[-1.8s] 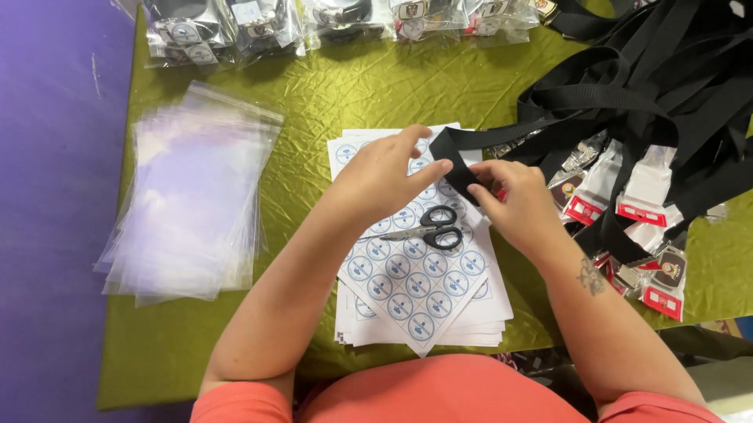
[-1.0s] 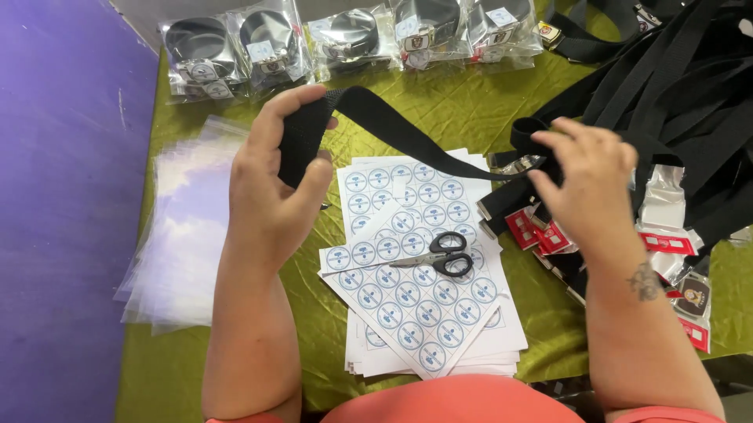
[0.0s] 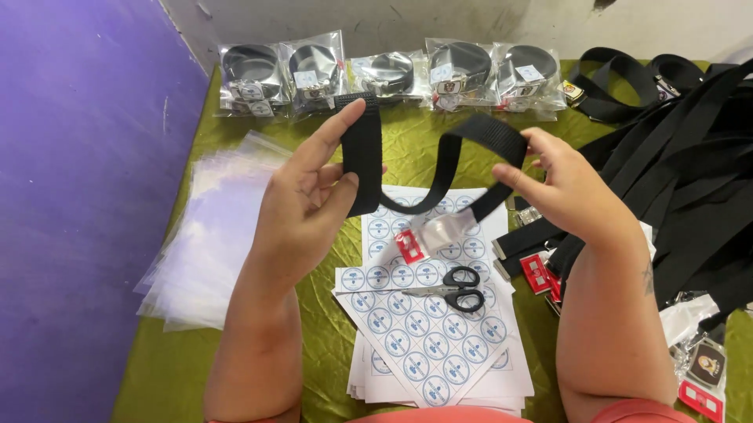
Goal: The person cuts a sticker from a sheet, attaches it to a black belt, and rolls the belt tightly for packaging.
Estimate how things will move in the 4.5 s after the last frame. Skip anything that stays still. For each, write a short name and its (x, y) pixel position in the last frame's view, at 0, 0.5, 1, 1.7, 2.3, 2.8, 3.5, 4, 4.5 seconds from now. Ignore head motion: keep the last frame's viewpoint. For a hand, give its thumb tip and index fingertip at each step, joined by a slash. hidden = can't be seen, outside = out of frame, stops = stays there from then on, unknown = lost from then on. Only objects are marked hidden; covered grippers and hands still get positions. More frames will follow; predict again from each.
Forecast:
black belt with yellow buckle and red tag: (449, 153) (443, 188) (473, 155) (468, 184) (453, 215) (447, 219) stops
left hand: (355, 181)/(356, 107) (423, 199)/(427, 158) (450, 220)/(444, 170) (440, 219)/(426, 228) (400, 224)/(381, 237) (394, 231)/(383, 231) (382, 237)/(368, 237) (392, 234)/(385, 236) (394, 237)/(377, 242)
right hand: (495, 167)/(497, 150) (453, 214)/(442, 204) (514, 164)/(519, 140) (494, 164)/(472, 141) (530, 181)/(517, 182) (546, 173)/(529, 181) (537, 205)/(527, 212) (514, 193)/(500, 190) (514, 203)/(508, 214)

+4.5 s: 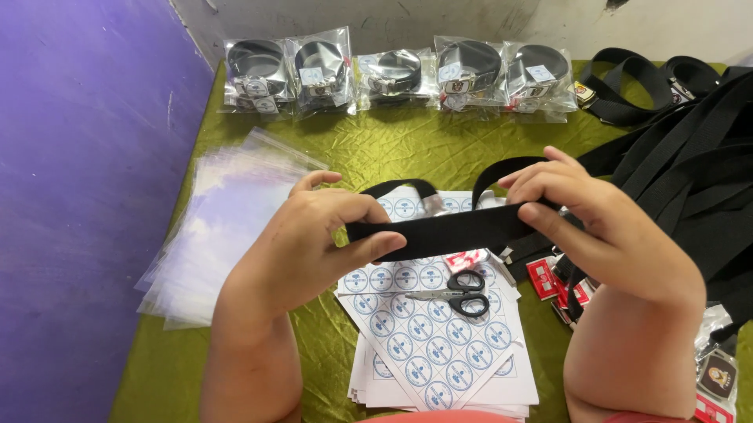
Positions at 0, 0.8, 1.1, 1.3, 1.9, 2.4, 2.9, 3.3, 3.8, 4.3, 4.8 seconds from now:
black belt with yellow buckle and red tag: (449, 233) (437, 261) (458, 232) (463, 224) (460, 221) (456, 236) (485, 203) (419, 133) (415, 134) (449, 208) (488, 194)
left hand: (398, 244)/(380, 249) (434, 265)/(415, 262) (411, 245)/(388, 248) (405, 248)/(382, 254) (396, 246)/(369, 257) (420, 251)/(393, 258) (425, 308)/(451, 243) (424, 211)/(412, 148) (385, 187)/(399, 139) (404, 218)/(429, 201) (388, 221)/(406, 183)
right hand: (523, 212)/(516, 223) (442, 241)/(431, 247) (528, 191)/(515, 207) (573, 168)/(561, 184) (541, 162)/(526, 168) (504, 209)/(499, 222) (536, 148)/(518, 153) (456, 233)/(448, 194) (430, 253)/(422, 258) (476, 207)/(490, 206) (498, 194)/(501, 179)

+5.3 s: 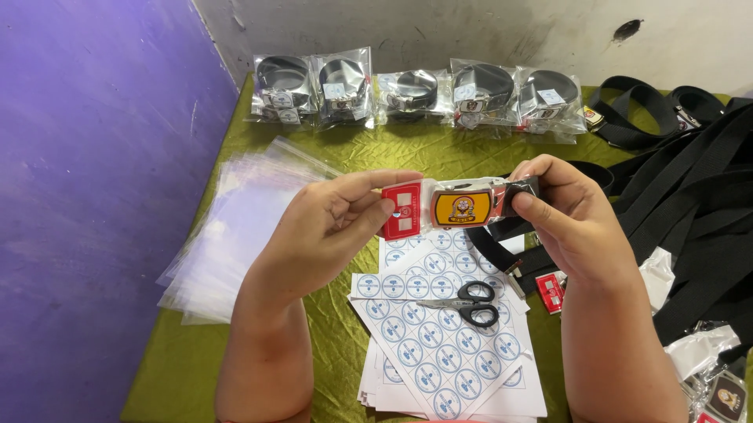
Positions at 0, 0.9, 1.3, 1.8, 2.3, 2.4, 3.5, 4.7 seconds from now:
black belt with yellow buckle and red tag: (506, 197) (504, 204) (480, 238) (471, 244) (465, 242) (463, 242) (458, 245) (440, 232)
left hand: (391, 210)/(414, 176) (382, 215)/(414, 181) (379, 208)/(408, 177) (386, 196)/(408, 161) (444, 258)/(472, 214) (439, 258)/(466, 213) (434, 235)/(429, 235) (385, 220)/(384, 225)
right hand: (521, 199)/(522, 183) (515, 201)/(518, 186) (488, 243)/(473, 245) (477, 257)/(465, 263) (468, 245)/(475, 249) (471, 244)/(475, 250) (481, 244)/(490, 247) (495, 232)/(497, 233)

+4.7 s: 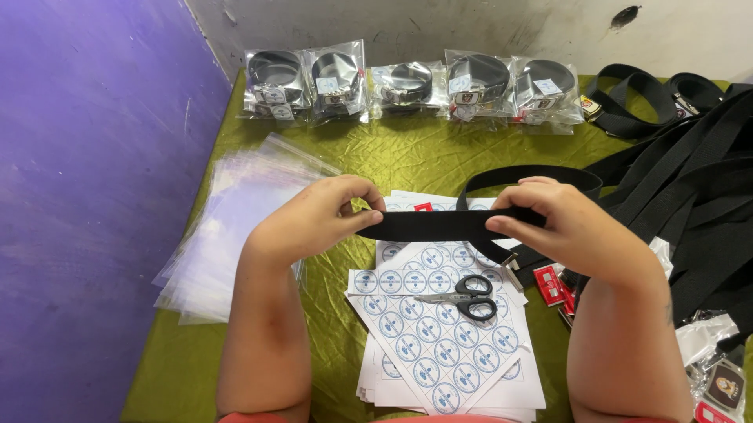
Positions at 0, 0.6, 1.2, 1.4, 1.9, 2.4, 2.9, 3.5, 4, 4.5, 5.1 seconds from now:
black belt with yellow buckle and red tag: (435, 226) (440, 225) (439, 256) (434, 252) (423, 230) (431, 226) (465, 247) (440, 229) (436, 222) (469, 242) (468, 249)
left hand: (379, 215)/(379, 220) (377, 215)/(377, 223) (436, 243)/(428, 244) (414, 236)/(406, 243) (350, 212)/(352, 215) (352, 200)/(349, 211) (462, 241)/(445, 238) (367, 214)/(363, 217) (367, 195)/(362, 196) (461, 240)/(448, 230) (453, 241)/(449, 244)
right hand: (490, 225)/(493, 225) (517, 214)/(516, 218) (444, 253)/(452, 255) (454, 252)/(464, 252) (499, 236)/(499, 234) (521, 228)/(521, 229) (471, 251)/(477, 252) (521, 238)/(526, 232) (529, 235)/(533, 229) (482, 249)/(488, 248) (479, 256)/(485, 255)

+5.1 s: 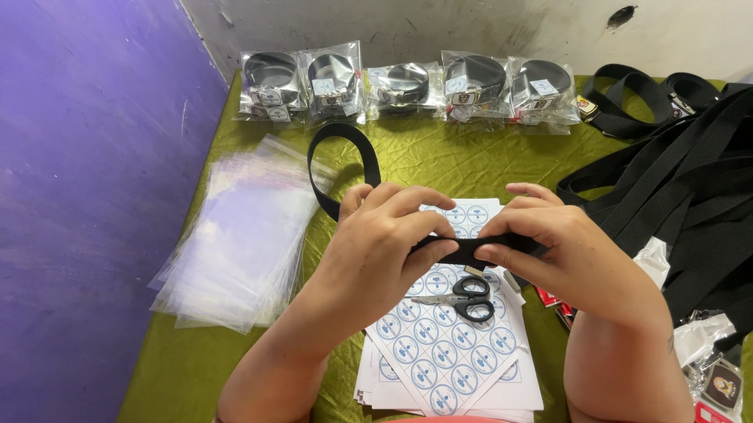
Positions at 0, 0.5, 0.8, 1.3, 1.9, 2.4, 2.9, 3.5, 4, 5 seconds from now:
black belt with yellow buckle and red tag: (466, 250) (434, 243) (419, 238) (399, 229) (443, 241) (392, 215) (387, 220) (365, 316) (368, 336) (390, 278)
black-handled scissors: (453, 301) (453, 301) (453, 301) (453, 301) (453, 301) (453, 301) (453, 301) (453, 301) (445, 307) (485, 319)
left hand: (451, 243)/(447, 245) (387, 234)/(380, 233) (357, 228)/(352, 228) (322, 214)/(319, 215) (410, 236)/(402, 234) (318, 203)/(313, 203) (345, 209)/(337, 206) (477, 368)/(458, 359) (364, 229)/(393, 216) (356, 151)/(348, 145)
right hand: (477, 257)/(483, 256) (494, 249)/(500, 248) (502, 247)/(508, 243) (508, 244)/(510, 237) (490, 249)/(496, 242) (523, 236)/(528, 226) (542, 200)/(529, 199) (503, 270)/(490, 258) (458, 324)/(458, 315) (455, 194)/(447, 195)

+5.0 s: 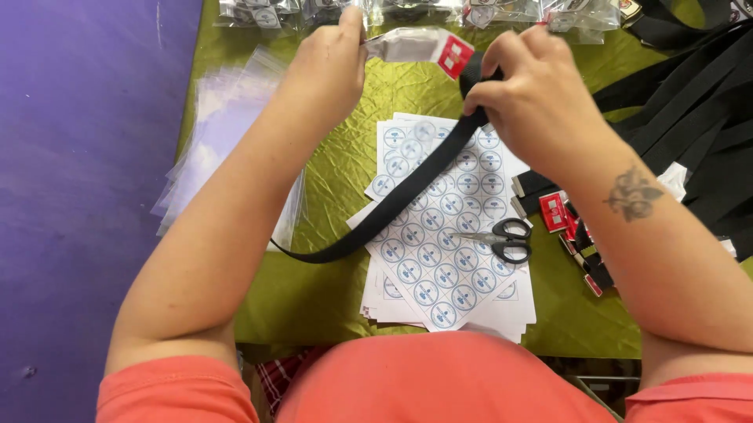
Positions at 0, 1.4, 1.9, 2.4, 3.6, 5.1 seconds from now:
black belt with yellow buckle and red tag: (400, 197) (384, 215) (434, 233) (471, 241) (480, 248) (457, 253)
left hand: (363, 51)/(352, 43) (385, 173)/(374, 130) (394, 131)/(385, 128) (420, 127)/(418, 123) (364, 121)/(357, 124) (370, 130)/(360, 127)
right hand: (475, 104)/(465, 105) (420, 160)/(433, 130) (478, 156)/(487, 127) (519, 152)/(528, 123) (479, 132)/(468, 115) (451, 127)/(450, 119)

